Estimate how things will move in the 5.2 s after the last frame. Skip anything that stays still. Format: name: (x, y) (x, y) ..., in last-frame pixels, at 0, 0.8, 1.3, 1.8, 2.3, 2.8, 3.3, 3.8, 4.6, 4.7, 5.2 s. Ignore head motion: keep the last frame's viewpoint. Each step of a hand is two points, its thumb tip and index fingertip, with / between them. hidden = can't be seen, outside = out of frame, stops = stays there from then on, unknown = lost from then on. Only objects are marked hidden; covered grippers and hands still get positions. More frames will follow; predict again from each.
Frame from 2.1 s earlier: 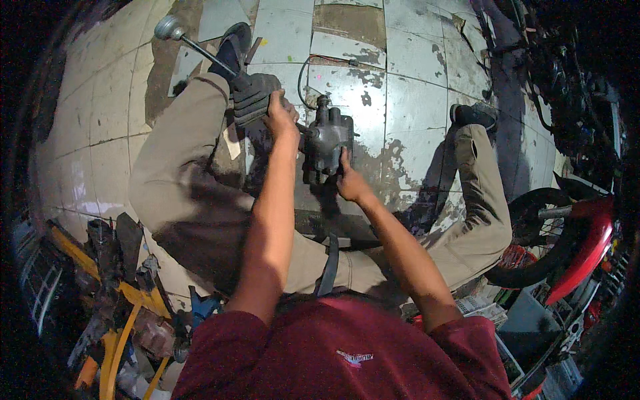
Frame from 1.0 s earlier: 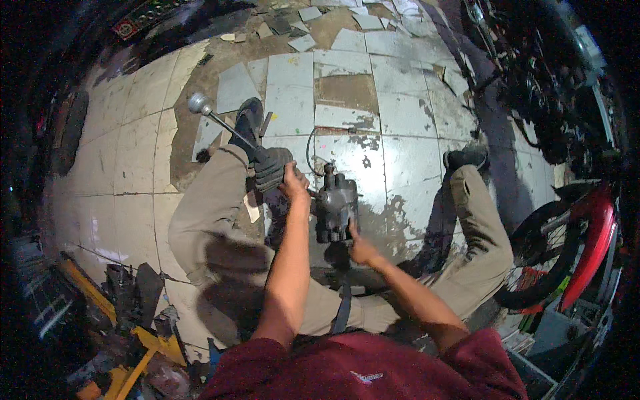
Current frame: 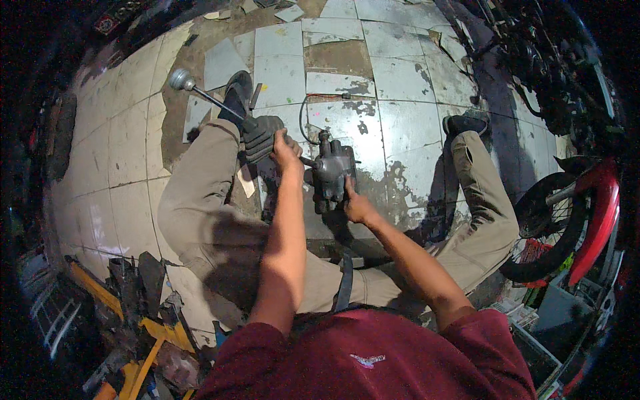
small dark piece of sandpaper: (348, 176) (348, 186) (348, 191) (348, 175) (349, 187) (350, 190) (350, 181) (351, 180) (353, 194) (351, 178) (351, 187)

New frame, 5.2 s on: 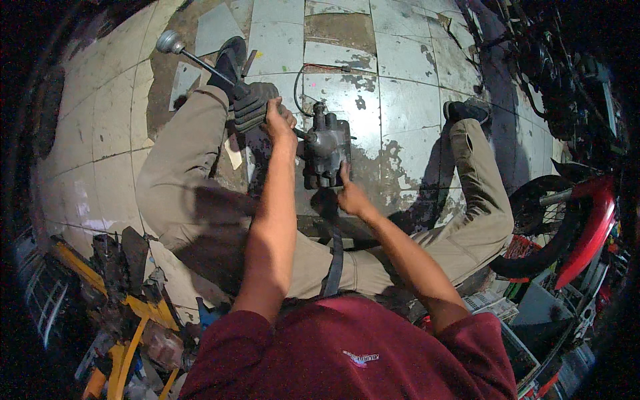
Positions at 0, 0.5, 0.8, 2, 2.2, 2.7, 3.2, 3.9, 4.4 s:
small dark piece of sandpaper: (344, 161) (342, 162) (343, 163) (342, 164) (342, 150) (343, 151) (343, 166) (380, 113) (391, 132)
right hand: (339, 187)/(346, 155) (340, 188)/(347, 157) (340, 191)/(346, 159) (341, 190)/(346, 158) (341, 186)/(347, 153) (341, 189)/(347, 157) (340, 192)/(345, 159) (383, 131)/(379, 118) (382, 140)/(389, 143)

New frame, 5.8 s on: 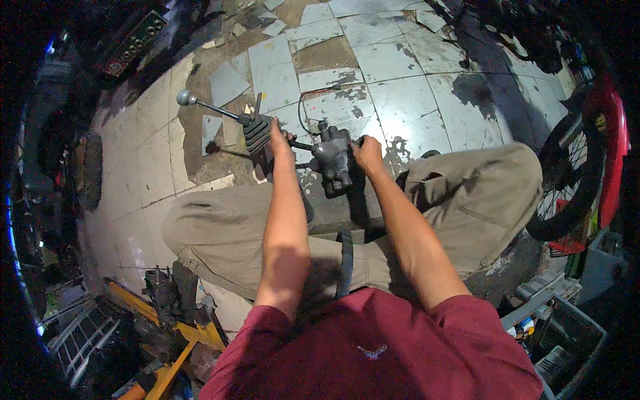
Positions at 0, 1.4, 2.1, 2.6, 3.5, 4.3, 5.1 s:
small dark piece of sandpaper: (357, 143) (357, 167) stops
left hand: (274, 118)/(278, 124) (283, 126)/(286, 129) stops
right hand: (352, 142)/(361, 143) (357, 168)/(360, 160) (355, 172)/(358, 162) (355, 170)/(354, 162) stops

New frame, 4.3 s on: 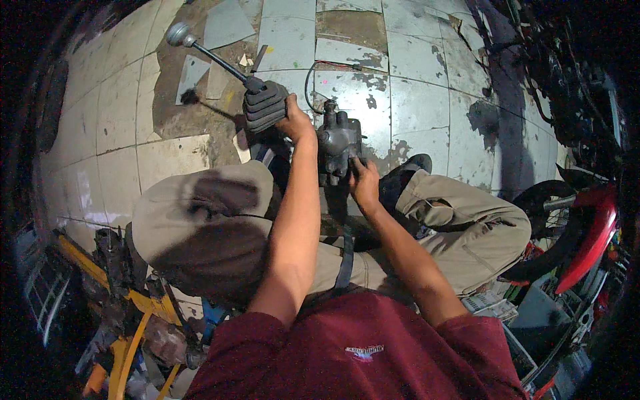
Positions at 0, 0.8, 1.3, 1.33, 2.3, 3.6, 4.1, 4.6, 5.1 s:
small dark piece of sandpaper: (356, 164) (358, 164) (361, 153) (359, 160) (357, 164) (358, 149) (358, 153) (380, 140) (349, 151)
right hand: (357, 170)/(357, 153) (357, 166)/(358, 155) (356, 160)/(358, 150) (356, 165)/(357, 155) (356, 167)/(358, 155) (356, 147)/(359, 146) (360, 168)/(361, 145) (372, 145)/(377, 140) (348, 172)/(352, 150)

